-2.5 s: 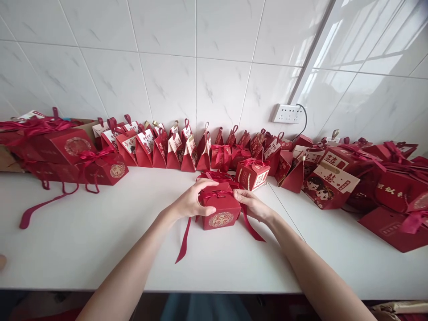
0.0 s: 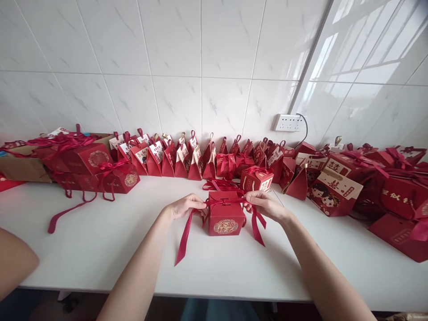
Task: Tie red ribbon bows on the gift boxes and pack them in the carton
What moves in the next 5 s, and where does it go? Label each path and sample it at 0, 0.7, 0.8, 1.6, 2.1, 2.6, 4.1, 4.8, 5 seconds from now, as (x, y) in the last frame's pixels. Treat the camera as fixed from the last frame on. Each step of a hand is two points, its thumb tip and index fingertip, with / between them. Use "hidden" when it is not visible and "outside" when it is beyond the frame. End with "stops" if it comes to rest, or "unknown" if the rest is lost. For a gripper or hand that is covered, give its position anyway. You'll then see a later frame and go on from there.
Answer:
left hand: (208, 207)/(208, 213) (213, 201)/(207, 207) (213, 198)/(209, 203) (208, 205)/(213, 207) (215, 206)/(206, 206) (222, 188)/(225, 193) (218, 200)/(220, 203) (223, 195)/(222, 205) (222, 195)/(222, 205)
right hand: (244, 199)/(249, 207) (222, 195)/(216, 198) (222, 195)/(217, 198) (222, 196)/(220, 194) (222, 196)/(220, 194) (223, 195)/(221, 196) (228, 196)/(231, 196) (228, 194)/(229, 195) (234, 198)/(229, 201)

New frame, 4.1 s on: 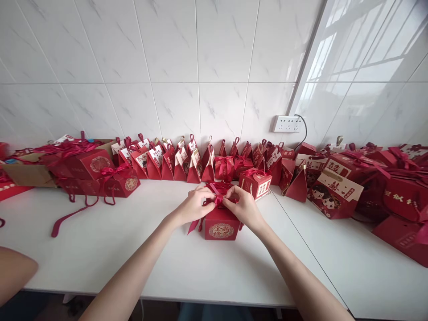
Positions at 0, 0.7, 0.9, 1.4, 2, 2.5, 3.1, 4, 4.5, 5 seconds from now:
left hand: (215, 204)/(216, 206) (219, 199)/(218, 209) (218, 198)/(218, 209) (217, 199)/(215, 212) (212, 198)/(216, 208) (209, 207)/(214, 208) (213, 214)/(214, 217) (211, 206)/(209, 214) (208, 207)/(205, 216) (205, 207)/(201, 217)
right hand: (224, 199)/(227, 200) (224, 198)/(225, 199) (230, 202)/(225, 205) (223, 204)/(223, 208) (227, 204)/(229, 208) (237, 207)/(238, 210) (223, 204)/(241, 216) (227, 208)/(237, 217) (231, 214)/(240, 218) (233, 213)/(244, 216)

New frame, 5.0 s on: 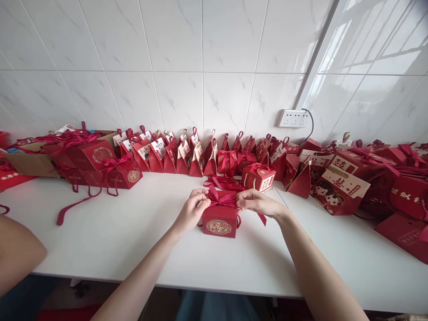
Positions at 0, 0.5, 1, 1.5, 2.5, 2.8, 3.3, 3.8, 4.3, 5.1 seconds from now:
red gift box with gold emblem and ribbon: (220, 217) (220, 217) (220, 214) (219, 218) (217, 195) (219, 192) (225, 184) (220, 192) (217, 224) (214, 231)
left hand: (208, 199)/(204, 209) (210, 198)/(206, 202) (202, 195)/(196, 186) (210, 211)/(210, 205) (208, 196)/(208, 201) (216, 204)/(213, 221) (192, 194)/(193, 196) (205, 188)/(202, 197) (200, 208)/(201, 208) (215, 213)/(217, 215)
right hand: (236, 206)/(247, 210) (243, 193)/(250, 203) (239, 181)/(236, 194) (231, 213)/(221, 187) (216, 211)/(222, 176) (218, 207)/(228, 173) (224, 199)/(239, 169) (221, 208)/(231, 173) (224, 238)/(222, 191) (225, 234)/(234, 263)

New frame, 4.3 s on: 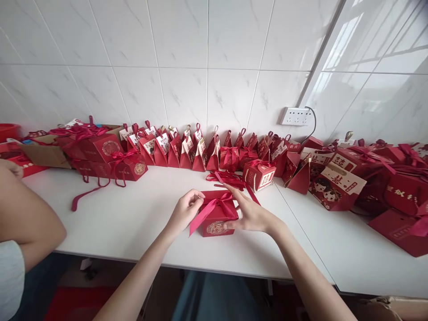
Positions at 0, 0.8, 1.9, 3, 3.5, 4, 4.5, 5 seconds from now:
red gift box with gold emblem and ribbon: (218, 213) (216, 220) (217, 221) (215, 220) (217, 220) (216, 218) (218, 221) (219, 222)
left hand: (203, 198)/(204, 199) (217, 204)/(219, 205) (217, 203)/(218, 205) (202, 194)/(200, 205) (202, 196)/(200, 207) (204, 197)/(201, 207) (207, 197)/(202, 201) (219, 213)/(207, 189)
right hand: (225, 226)/(223, 184) (226, 221)/(233, 247) (206, 243)/(200, 262) (229, 199)/(234, 214) (233, 202)/(235, 211) (213, 224)/(201, 221) (215, 245)/(206, 248) (231, 259)/(227, 268)

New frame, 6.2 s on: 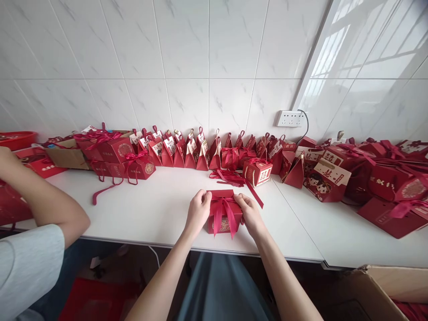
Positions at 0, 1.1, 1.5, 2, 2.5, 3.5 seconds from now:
red gift box with gold emblem and ribbon: (223, 212) (228, 200) (242, 199) (254, 204) (257, 210) (417, 256)
left hand: (210, 191)/(205, 202) (211, 232)/(223, 224) (201, 203)/(205, 206) (242, 219)/(251, 218) (259, 244)/(274, 242) (259, 220)/(260, 226)
right hand: (234, 193)/(238, 206) (233, 214)/(246, 179) (246, 213)/(274, 177) (254, 221)/(291, 185) (258, 226)/(304, 193) (384, 271)/outside

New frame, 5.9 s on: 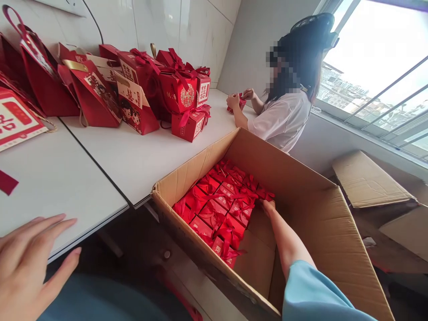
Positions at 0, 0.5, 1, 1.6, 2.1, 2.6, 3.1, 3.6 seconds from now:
red gift box with gold emblem and ribbon: hidden (265, 194) (255, 194) hidden hidden hidden hidden hidden

